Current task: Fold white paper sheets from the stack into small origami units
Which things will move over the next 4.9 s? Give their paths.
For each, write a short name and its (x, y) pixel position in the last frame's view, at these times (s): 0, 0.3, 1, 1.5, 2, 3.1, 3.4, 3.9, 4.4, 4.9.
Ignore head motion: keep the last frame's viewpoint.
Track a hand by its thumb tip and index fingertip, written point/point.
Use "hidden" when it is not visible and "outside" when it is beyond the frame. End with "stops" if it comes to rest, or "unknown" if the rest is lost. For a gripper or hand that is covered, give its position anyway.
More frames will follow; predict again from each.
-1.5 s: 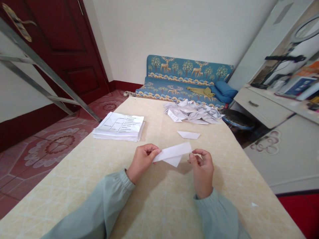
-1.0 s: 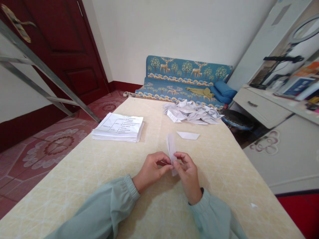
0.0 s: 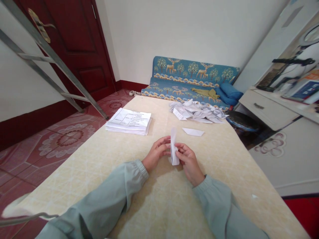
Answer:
partly folded white origami paper: (174, 147) (170, 145) (171, 147) (175, 155) (173, 159) (176, 154) (181, 157) (177, 160) (174, 155) (175, 154)
left hand: (171, 145)/(172, 138) (170, 143)/(170, 134) (173, 146)/(172, 136) (170, 151)/(174, 143) (171, 147)/(172, 148) (173, 153)/(174, 142) (171, 155)/(185, 152) (176, 156)/(174, 158) (174, 149)/(171, 149) (177, 153)/(178, 150)
right hand: (176, 152)/(176, 146) (172, 149)/(172, 144) (174, 150)/(174, 146) (177, 148)/(175, 148) (175, 149)/(175, 153) (181, 147)/(181, 151) (184, 149)/(180, 149) (180, 150)/(183, 136) (180, 149)/(179, 149) (180, 149)/(178, 147)

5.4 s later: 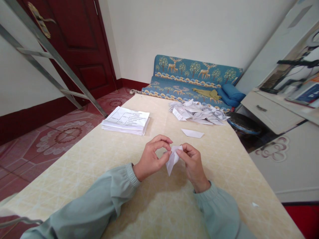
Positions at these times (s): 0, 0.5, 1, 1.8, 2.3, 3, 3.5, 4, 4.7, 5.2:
partly folded white origami paper: (173, 158) (173, 159) (171, 158) (169, 144) (180, 160) (171, 165) (168, 169) (166, 170) (167, 182) (170, 172)
left hand: (170, 152)/(172, 152) (170, 157)/(174, 157) (175, 154)/(174, 158) (172, 157)/(174, 161) (173, 167)/(179, 170) (172, 153)/(170, 147) (171, 152)/(170, 153) (172, 152)/(171, 154) (170, 157)/(169, 161) (172, 158)/(174, 153)
right hand: (177, 151)/(179, 154) (176, 154)/(180, 158) (173, 153)/(177, 154) (185, 145)/(184, 139) (182, 150)/(181, 150) (179, 158)/(175, 156) (175, 161)/(173, 150) (177, 153)/(177, 154) (173, 156)/(173, 158) (178, 151)/(177, 153)

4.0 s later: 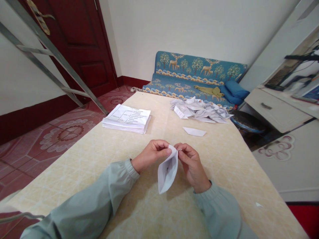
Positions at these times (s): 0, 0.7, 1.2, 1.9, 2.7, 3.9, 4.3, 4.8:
partly folded white origami paper: (168, 169) (168, 181) (172, 171) (167, 161) (167, 156) (170, 162) (171, 168) (171, 167)
left hand: (173, 151)/(172, 153) (172, 156)/(171, 160) (174, 157)/(176, 152) (168, 153)/(175, 151) (163, 156)/(169, 155) (166, 155)/(174, 155) (172, 156)/(175, 147) (171, 152)/(172, 152)
right hand: (179, 151)/(179, 152) (175, 155)/(175, 157) (180, 150)/(179, 152) (179, 155)/(177, 154) (177, 159)/(175, 157) (177, 154)/(176, 155) (179, 150)/(179, 155) (178, 154)/(176, 153)

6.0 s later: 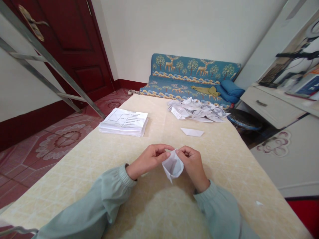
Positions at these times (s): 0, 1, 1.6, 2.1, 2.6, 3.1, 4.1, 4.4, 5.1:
partly folded white origami paper: (172, 165) (170, 159) (169, 156) (167, 153) (169, 157) (170, 158) (166, 157) stops
left hand: (171, 155)/(176, 151) (172, 173)/(175, 165) (168, 161)/(169, 161) (169, 155)/(166, 157) (171, 155)/(168, 146) (172, 154)/(171, 150) (167, 149)/(168, 150) (167, 148)/(165, 149) (167, 148)/(165, 150)
right hand: (176, 151)/(178, 158) (180, 149)/(175, 146) (173, 157)/(176, 161) (173, 155)/(172, 153) (175, 153)/(176, 156) (176, 152)/(178, 153) (174, 154)/(174, 156) (173, 154)/(173, 154) (172, 154)/(176, 152)

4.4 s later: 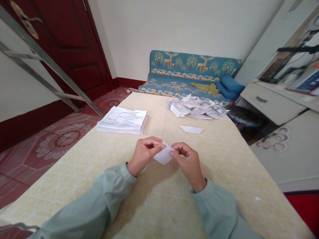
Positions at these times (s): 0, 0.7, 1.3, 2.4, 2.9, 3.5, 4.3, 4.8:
partly folded white origami paper: (164, 153) (164, 155) (164, 154) (172, 155) (173, 155) (174, 155) (172, 157) (166, 158)
left hand: (166, 146)/(164, 147) (166, 146)/(164, 147) (167, 147)/(162, 148) (171, 152)/(169, 150) (170, 152)/(169, 150) (168, 154)/(170, 153) (169, 151)/(169, 139) (169, 152)/(169, 152)
right hand: (172, 152)/(173, 152) (171, 151)/(175, 149) (170, 152)/(174, 157) (181, 148)/(180, 151) (182, 148)/(182, 150) (182, 148)/(182, 150) (181, 148)/(181, 151) (172, 152)/(174, 155)

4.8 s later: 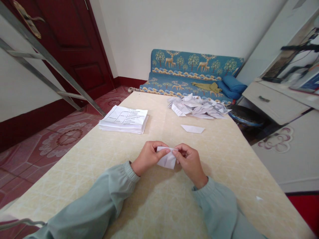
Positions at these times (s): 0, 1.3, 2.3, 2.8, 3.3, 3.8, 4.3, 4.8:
partly folded white origami paper: (167, 157) (171, 145) (169, 150) stops
left hand: (170, 151)/(170, 151) (163, 140)/(163, 147) (162, 145)/(164, 145) (169, 170)/(171, 160) (170, 170)/(170, 162) (170, 170)/(171, 159) (169, 169)/(170, 159) (171, 174)/(169, 159)
right hand: (173, 151)/(175, 154) (182, 146)/(183, 150) (172, 158)/(172, 162) (174, 166)/(169, 164) (170, 149)/(173, 150) (170, 139)/(173, 140) (167, 145)/(171, 146) (173, 163)/(172, 150)

